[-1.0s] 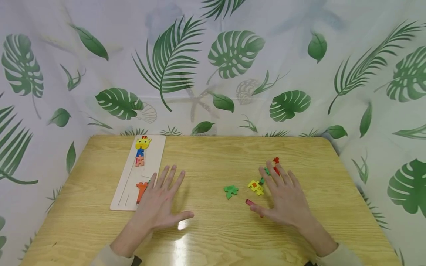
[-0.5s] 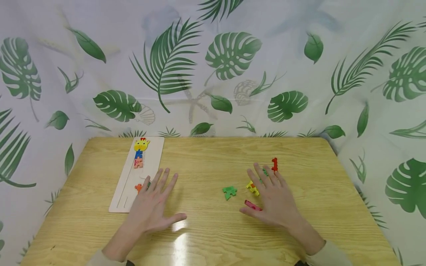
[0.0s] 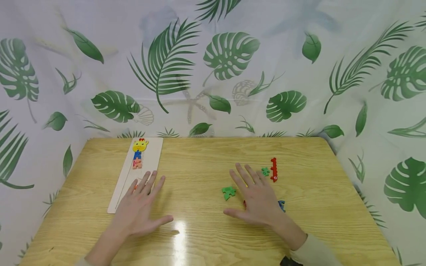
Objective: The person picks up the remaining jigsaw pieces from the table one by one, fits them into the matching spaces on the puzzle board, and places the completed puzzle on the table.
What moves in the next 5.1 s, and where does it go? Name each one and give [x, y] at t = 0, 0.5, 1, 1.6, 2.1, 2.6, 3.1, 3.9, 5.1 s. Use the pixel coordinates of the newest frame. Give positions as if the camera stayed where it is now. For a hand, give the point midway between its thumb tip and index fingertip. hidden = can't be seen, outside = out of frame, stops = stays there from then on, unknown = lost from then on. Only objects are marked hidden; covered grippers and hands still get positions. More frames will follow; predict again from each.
wooden giraffe puzzle board: [136, 173] [136, 173] [136, 173] [136, 173] [136, 173] [136, 173] [137, 173] [137, 174] [145, 175]
left hand: [179, 190] [166, 193] [154, 190] [144, 191] [140, 191] [139, 191] [138, 191] [139, 192] [148, 193]
right hand: [232, 185] [218, 187] [202, 192] [188, 190] [177, 191] [168, 191] [163, 188] [163, 186] unknown

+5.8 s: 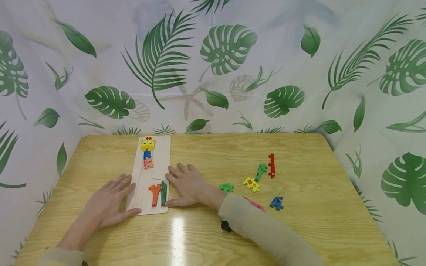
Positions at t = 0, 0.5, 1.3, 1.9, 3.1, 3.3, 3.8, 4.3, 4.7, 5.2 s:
wooden giraffe puzzle board: [150, 173] [157, 174] [167, 175] [173, 176] [184, 178] [185, 178] [190, 179] [194, 180] [195, 180] [199, 180]
left hand: [152, 191] [158, 191] [167, 193] [172, 194] [182, 196] [184, 196] [187, 197] [190, 196] [191, 196] [193, 196]

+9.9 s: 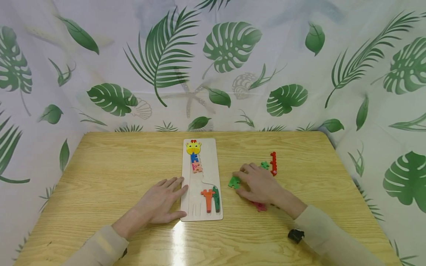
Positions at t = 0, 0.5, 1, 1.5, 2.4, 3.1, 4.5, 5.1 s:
small light green jigsaw piece: [234, 183] [234, 182] [235, 182] [234, 182] [228, 181] [218, 178] [202, 177] [200, 177]
right hand: [239, 178] [241, 178] [241, 178] [239, 178] [233, 177] [223, 174] [209, 173] [207, 173]

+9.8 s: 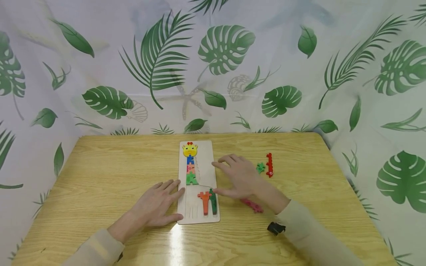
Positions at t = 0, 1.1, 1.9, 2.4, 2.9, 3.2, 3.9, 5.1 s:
right hand: [219, 173] [249, 167] [260, 164] [265, 163] [266, 163] [266, 163] [267, 162] [271, 164]

